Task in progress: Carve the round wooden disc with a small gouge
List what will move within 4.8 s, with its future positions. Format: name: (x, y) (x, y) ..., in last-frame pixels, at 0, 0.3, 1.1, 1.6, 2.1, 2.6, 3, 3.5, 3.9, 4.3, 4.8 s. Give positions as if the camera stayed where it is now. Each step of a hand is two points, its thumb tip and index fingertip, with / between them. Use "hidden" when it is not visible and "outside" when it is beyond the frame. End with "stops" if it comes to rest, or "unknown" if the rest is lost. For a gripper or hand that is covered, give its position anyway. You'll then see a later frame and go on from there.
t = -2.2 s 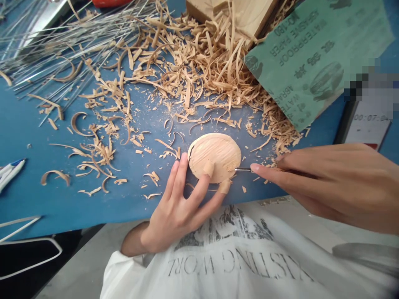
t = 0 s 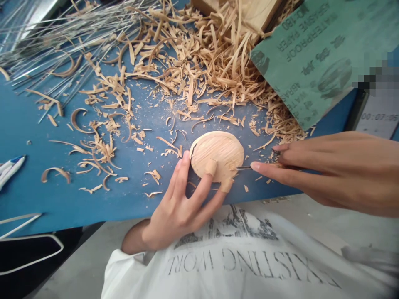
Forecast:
small carving gouge: (267, 167) (264, 168) (251, 190) (265, 173) (260, 175) (266, 182) (264, 189) (264, 176) (263, 175) (275, 177) (277, 176)
round wooden disc: (217, 156) (217, 155) (217, 155) (215, 148) (216, 155) (221, 158) stops
left hand: (208, 192)/(228, 181) (212, 194)/(226, 181) (214, 194)/(229, 179) (206, 186)/(229, 176) (209, 189)/(227, 179) (215, 195)/(231, 181) (214, 197)/(232, 179) (213, 194)/(231, 179) (215, 195)/(235, 181) (218, 197)/(238, 181) (219, 199)/(236, 180)
right hand: (295, 177)/(253, 172) (290, 179)/(251, 173) (248, 195)/(241, 182) (262, 176)/(262, 163) (257, 175)/(248, 169) (270, 183)/(256, 181) (265, 196)/(253, 182) (263, 175)/(262, 164) (269, 177)/(254, 171) (281, 181)/(258, 175) (287, 179)/(260, 176)

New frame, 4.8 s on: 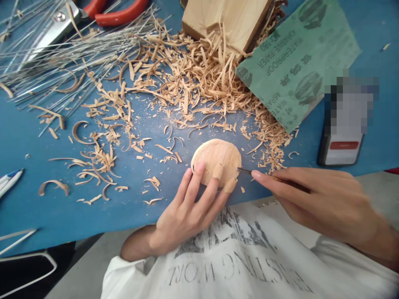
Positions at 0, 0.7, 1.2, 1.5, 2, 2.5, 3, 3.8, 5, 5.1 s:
small carving gouge: (269, 176) (266, 174) (263, 173) (270, 164) (277, 151) (272, 160) (254, 153) (251, 172) (254, 168) (259, 171)
left hand: (218, 203)/(233, 182) (216, 201)/(232, 181) (216, 200)/(233, 182) (216, 199)/(232, 182) (210, 194)/(230, 180) (211, 193)/(232, 181) (224, 204)/(234, 190) (225, 208)/(226, 194) (220, 209)/(221, 196) (216, 206)/(222, 193)

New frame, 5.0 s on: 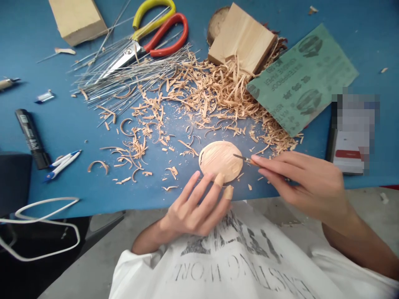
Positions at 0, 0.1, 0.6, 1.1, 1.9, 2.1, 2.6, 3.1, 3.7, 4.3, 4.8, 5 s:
small carving gouge: (261, 165) (266, 169) (269, 174) (268, 173) (269, 167) (269, 167) (269, 167) (269, 167) (268, 167) (264, 165) (258, 177) (258, 180)
left hand: (228, 204)/(230, 190) (225, 202)/(231, 187) (221, 196)/(232, 181) (221, 196)/(235, 180) (219, 195)/(237, 179) (219, 196)/(236, 180) (219, 196)/(235, 179) (220, 197)/(236, 179) (220, 196)/(235, 179) (221, 196)/(235, 178) (223, 199)/(244, 181) (223, 198)/(250, 185)
right hand: (261, 168)/(251, 159) (267, 173)/(255, 164) (270, 178)/(257, 175) (277, 174)/(257, 173) (276, 167)/(258, 167) (277, 166)/(259, 167) (276, 167)/(258, 166) (279, 167)/(258, 167) (286, 169)/(257, 172) (281, 170)/(259, 168) (262, 176)/(246, 177) (264, 182)/(246, 183)

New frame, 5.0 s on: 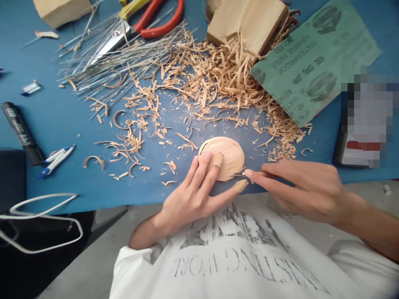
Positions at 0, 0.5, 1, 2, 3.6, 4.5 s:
small carving gouge: (262, 174) (261, 177) (274, 169) (273, 168) (268, 168) (260, 190)
round wooden disc: (221, 159) (220, 149) (220, 150) (220, 152) (221, 153) (222, 155)
left hand: (224, 192)/(253, 179) (220, 188)/(252, 181) (216, 187)/(243, 178) (207, 185)/(234, 171) (213, 186)/(235, 169) (214, 191)/(238, 174)
right hand: (267, 176)/(248, 177) (258, 177)/(253, 169) (279, 174)/(260, 168) (279, 173)/(259, 168) (266, 180)/(267, 167) (254, 193)/(249, 183)

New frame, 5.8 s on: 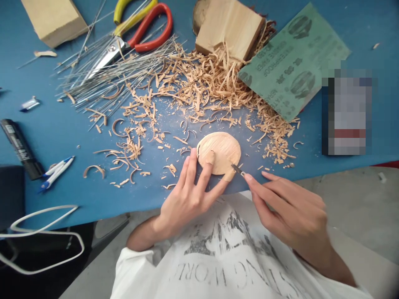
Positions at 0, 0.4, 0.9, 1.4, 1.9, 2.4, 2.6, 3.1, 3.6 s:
small carving gouge: (256, 186) (247, 184) (255, 179) (255, 183) (250, 180) (279, 158) (281, 152) (272, 167) (257, 166)
right hand: (256, 188)/(244, 177) (244, 188)/(239, 172) (252, 179)/(246, 166) (255, 185)/(246, 178) (246, 182)/(240, 169) (272, 160)/(262, 145) (283, 155)/(269, 138) (268, 171)/(252, 157) (266, 166)/(247, 155)

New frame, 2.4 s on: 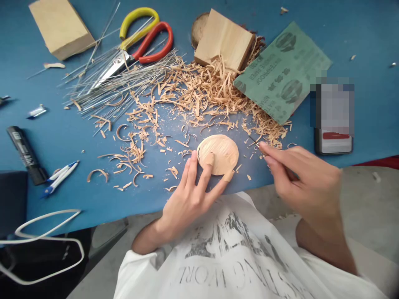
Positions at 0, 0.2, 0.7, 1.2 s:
small carving gouge: (274, 158) (276, 153) (268, 167) (255, 166)
right hand: (268, 160)/(258, 146) (278, 155)/(264, 140) (265, 171)/(249, 158) (263, 166)/(245, 156)

